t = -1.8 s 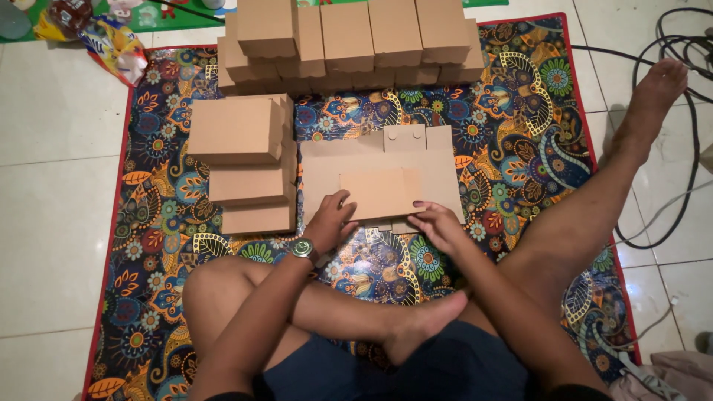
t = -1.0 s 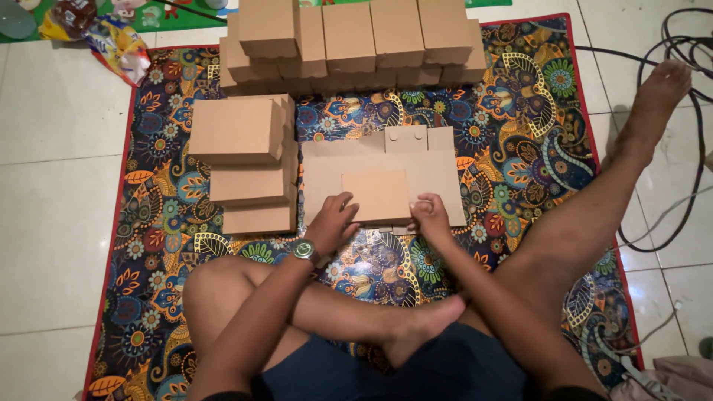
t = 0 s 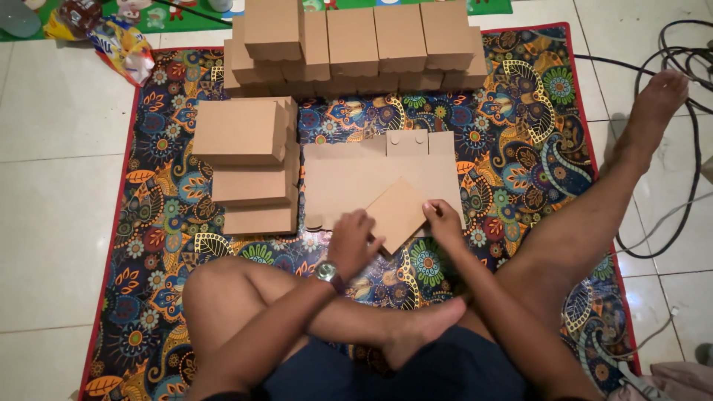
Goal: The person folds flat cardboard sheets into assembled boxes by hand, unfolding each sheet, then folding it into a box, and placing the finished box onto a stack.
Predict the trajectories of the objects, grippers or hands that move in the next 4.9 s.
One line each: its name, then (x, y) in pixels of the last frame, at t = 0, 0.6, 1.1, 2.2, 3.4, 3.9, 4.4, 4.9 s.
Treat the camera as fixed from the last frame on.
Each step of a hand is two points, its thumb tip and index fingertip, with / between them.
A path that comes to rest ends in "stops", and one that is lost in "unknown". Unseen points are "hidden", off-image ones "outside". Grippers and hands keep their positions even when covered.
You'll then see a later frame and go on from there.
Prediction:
folded brown cardboard box: (394, 216) (387, 227) (392, 229) (332, 11) (330, 19) stops
die-cut cardboard box sheet: (380, 178) (380, 178) (380, 178) (380, 178) (380, 178) (380, 178) (385, 175) (417, 170)
left hand: (382, 239)/(373, 227) (380, 231)/(364, 205) (388, 228)/(367, 204) (364, 187)/(362, 175) (375, 236)/(377, 202) (373, 227)/(376, 207) (380, 211)/(379, 210) (399, 257)/(397, 235)
right hand: (422, 205)/(423, 203) (414, 213)/(408, 202) (420, 210)/(414, 199) (352, 22)/(366, 21) (386, 110)/(379, 121) (425, 237)/(418, 207) (420, 209)/(420, 205) (480, 188)/(486, 192)

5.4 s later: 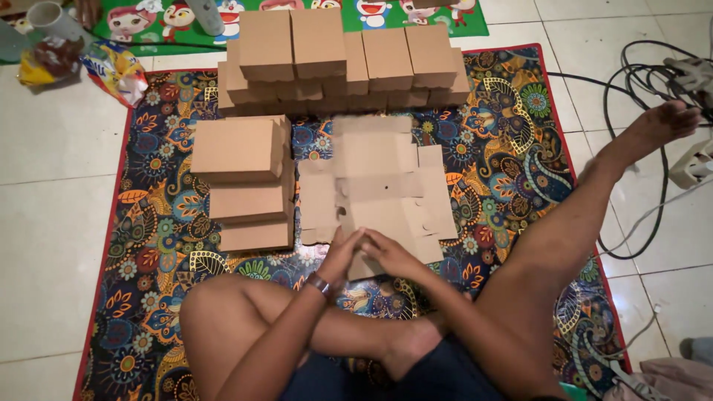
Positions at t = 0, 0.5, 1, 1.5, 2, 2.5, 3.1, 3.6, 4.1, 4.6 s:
left hand: (364, 228)/(357, 222) (340, 229)/(333, 214) (344, 221)/(339, 214) (360, 238)/(364, 230) (365, 256)/(368, 230) (387, 262)/(380, 233) stops
right hand: (360, 249)/(357, 235) (413, 239)/(429, 223) (415, 230)/(420, 220) (412, 227)/(419, 224) (399, 247)/(387, 229) (393, 221)/(391, 211) (404, 240)/(396, 224) (403, 256)/(393, 248) (392, 229)/(387, 213) (402, 276)/(398, 261)

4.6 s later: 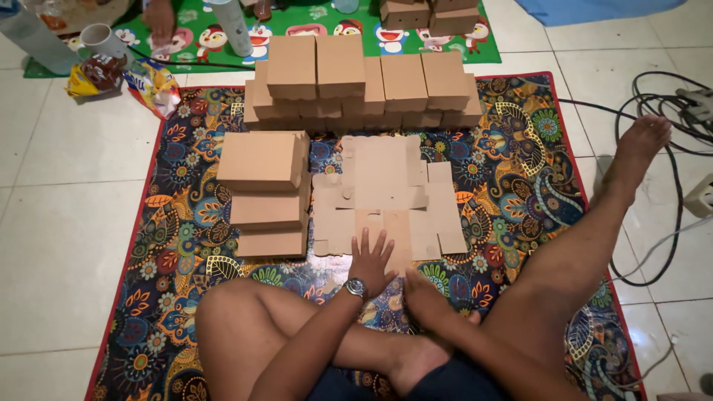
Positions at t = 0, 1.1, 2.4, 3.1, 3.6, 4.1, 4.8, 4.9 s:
die-cut cardboard box sheet: (381, 206) (389, 204) (381, 230) (386, 232) (388, 233) (388, 231) (393, 226) (394, 226)
left hand: (396, 271)/(391, 242) (373, 258)/(373, 222) (374, 273)/(365, 275) (378, 235)/(369, 227) (386, 248)/(371, 229) (347, 216)/(335, 209) (385, 200)/(372, 200) (382, 194)/(371, 201)
right hand: (411, 291)/(408, 276) (380, 271)/(375, 247) (395, 276)/(392, 268) (414, 239)/(407, 220) (409, 244)/(402, 228) (424, 220)/(438, 205) (416, 205)/(414, 208) (413, 200)/(414, 206)

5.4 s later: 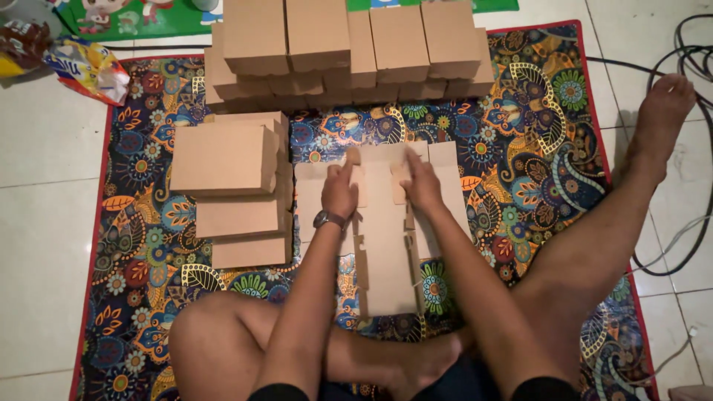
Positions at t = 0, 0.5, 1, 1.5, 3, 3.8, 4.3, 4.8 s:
die-cut cardboard box sheet: (383, 226) (381, 233) (376, 216) (372, 218) (369, 221) (367, 229) (374, 226) (377, 222)
left hand: (355, 186)/(350, 162) (356, 189)/(357, 170) (368, 273)/(372, 262) (345, 293)/(343, 275) (357, 275)/(357, 245) (371, 290)/(353, 248) (357, 245)/(357, 229) (371, 254)/(363, 220)
right hand: (398, 182)/(407, 149) (402, 193)/(401, 163) (390, 263)/(388, 261) (401, 282)/(403, 275) (398, 292)/(400, 255) (393, 283)/(386, 244) (405, 244)/(397, 237) (384, 258)/(391, 211)

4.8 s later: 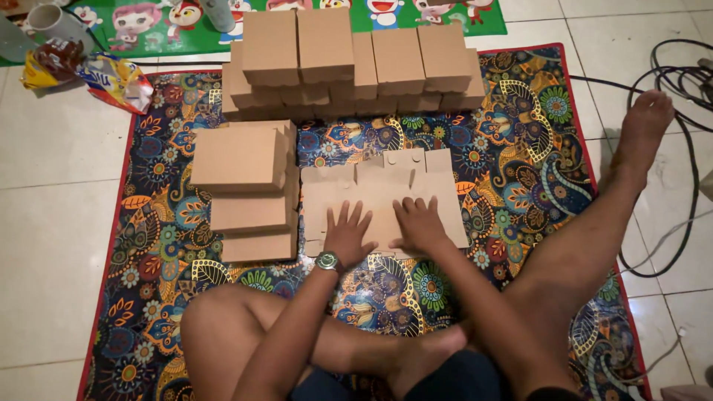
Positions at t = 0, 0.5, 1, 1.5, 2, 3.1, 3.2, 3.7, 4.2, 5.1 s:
die-cut cardboard box sheet: (382, 215) (383, 221) (385, 218) (383, 237) (399, 257) (396, 268) (394, 270) (390, 231) stops
left hand: (377, 245)/(369, 213) (376, 242)/(363, 212) (351, 236)/(344, 230) (367, 269)/(364, 272) (379, 237)/(361, 211) (366, 231)/(365, 211) (366, 230)/(363, 203) (358, 198)/(362, 193) (358, 227)/(363, 217) (366, 227)/(365, 222)
right hand: (390, 247)/(395, 204) (418, 230)/(417, 209) (420, 254)/(416, 226) (455, 258)/(444, 258) (413, 213)/(434, 197) (421, 234)/(417, 212) (428, 235)/(425, 228) (428, 196)/(423, 186) (406, 229)/(407, 217) (474, 215)/(483, 201)

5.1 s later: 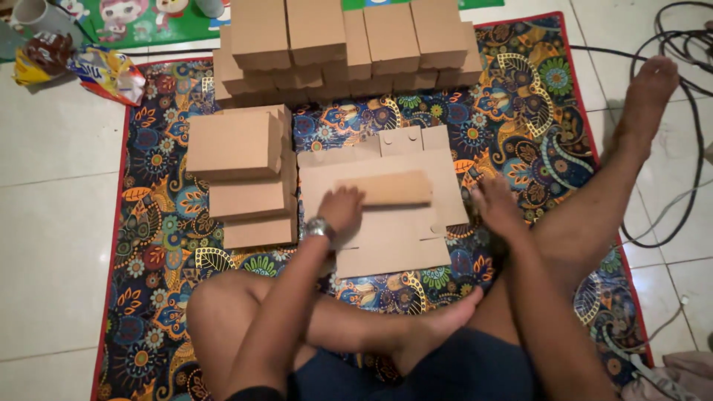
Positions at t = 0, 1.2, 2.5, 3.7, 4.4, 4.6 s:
die-cut cardboard box sheet: (384, 214) (386, 187) (396, 182) (372, 180) (380, 180) (379, 177)
left hand: (363, 208)/(362, 202) (353, 242)/(354, 241) (377, 241)/(377, 238) (350, 229)/(332, 212) (398, 235)/(402, 234) (394, 240)/(400, 228)
right hand: (471, 192)/(481, 178) (373, 249)/(376, 250) (379, 239)/(376, 221) (420, 224)/(424, 225) (404, 232)/(414, 214) (403, 233)/(414, 214)

